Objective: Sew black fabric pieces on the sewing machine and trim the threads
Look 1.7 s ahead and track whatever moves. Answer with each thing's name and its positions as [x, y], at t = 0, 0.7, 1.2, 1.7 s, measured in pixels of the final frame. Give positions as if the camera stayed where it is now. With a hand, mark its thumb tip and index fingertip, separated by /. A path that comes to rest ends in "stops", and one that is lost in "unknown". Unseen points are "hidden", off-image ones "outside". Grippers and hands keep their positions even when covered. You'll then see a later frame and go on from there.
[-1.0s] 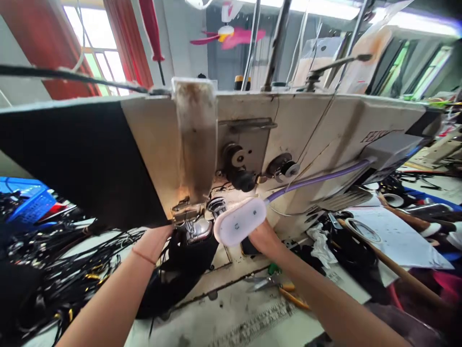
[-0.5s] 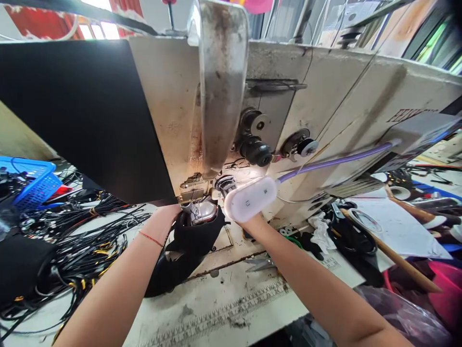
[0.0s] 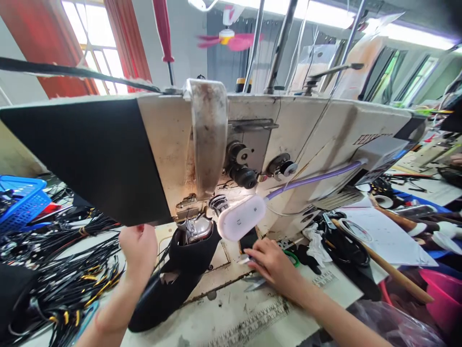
black fabric piece: [180, 273] [186, 264] [192, 252] [191, 252]
left hand: [158, 208]/[157, 214] [184, 242]/[187, 244] [187, 236]/[188, 241] [188, 227]/[190, 240]
right hand: [249, 254]/[244, 250] [206, 255]/[209, 261] [211, 251]/[203, 250] [207, 244]/[196, 244]

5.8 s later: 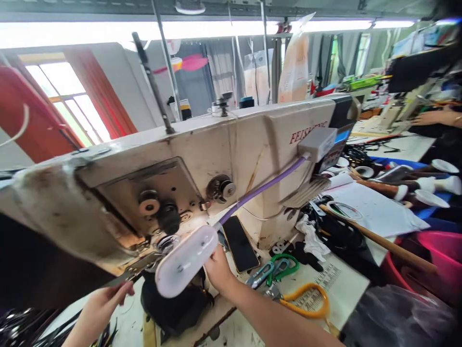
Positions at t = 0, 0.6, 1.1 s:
black fabric piece: [177, 304] [157, 319] [169, 304]
right hand: [194, 245]/[190, 254] [170, 288]/[162, 292] [180, 282]/[180, 274]

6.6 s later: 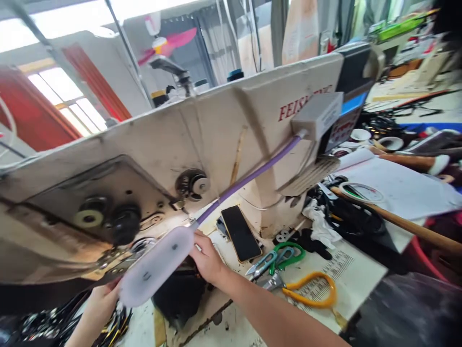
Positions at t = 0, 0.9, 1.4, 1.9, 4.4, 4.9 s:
black fabric piece: [179, 294] [154, 305] [166, 289] [167, 285] [164, 290] [160, 287]
left hand: [127, 281]/[131, 285] [146, 280]/[152, 272] [158, 271]/[160, 269] [159, 270]/[162, 269] [161, 270]/[173, 249] unknown
right hand: [183, 242]/[172, 240] [178, 271]/[163, 267] [188, 276]/[176, 261] [184, 275]/[178, 258] [183, 278]/[181, 279] [184, 227]/[181, 241]

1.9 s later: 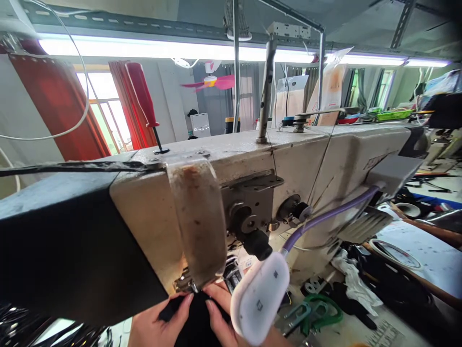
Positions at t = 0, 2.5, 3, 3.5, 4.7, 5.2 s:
black fabric piece: [195, 321] [199, 327] [195, 322] [196, 334] [198, 323] [200, 322]
left hand: [187, 298]/[189, 296] [202, 299]/[203, 273] unknown
right hand: [213, 311]/[208, 287] [223, 315]/[220, 316] [228, 250]/[215, 265] [231, 260]/[215, 262] [216, 305]/[214, 311] [217, 301]/[214, 309]

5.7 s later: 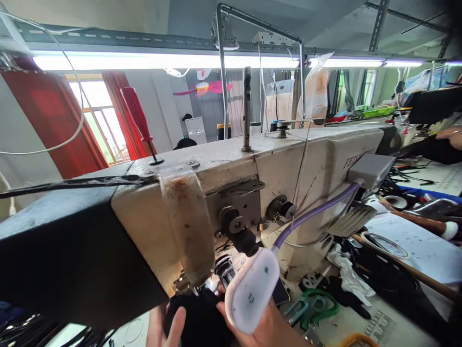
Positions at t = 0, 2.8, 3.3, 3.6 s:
black fabric piece: [199, 318] [193, 316] [195, 315] [193, 311]
left hand: [180, 297]/[174, 283] [195, 290]/[195, 287] [194, 293]/[195, 285] unknown

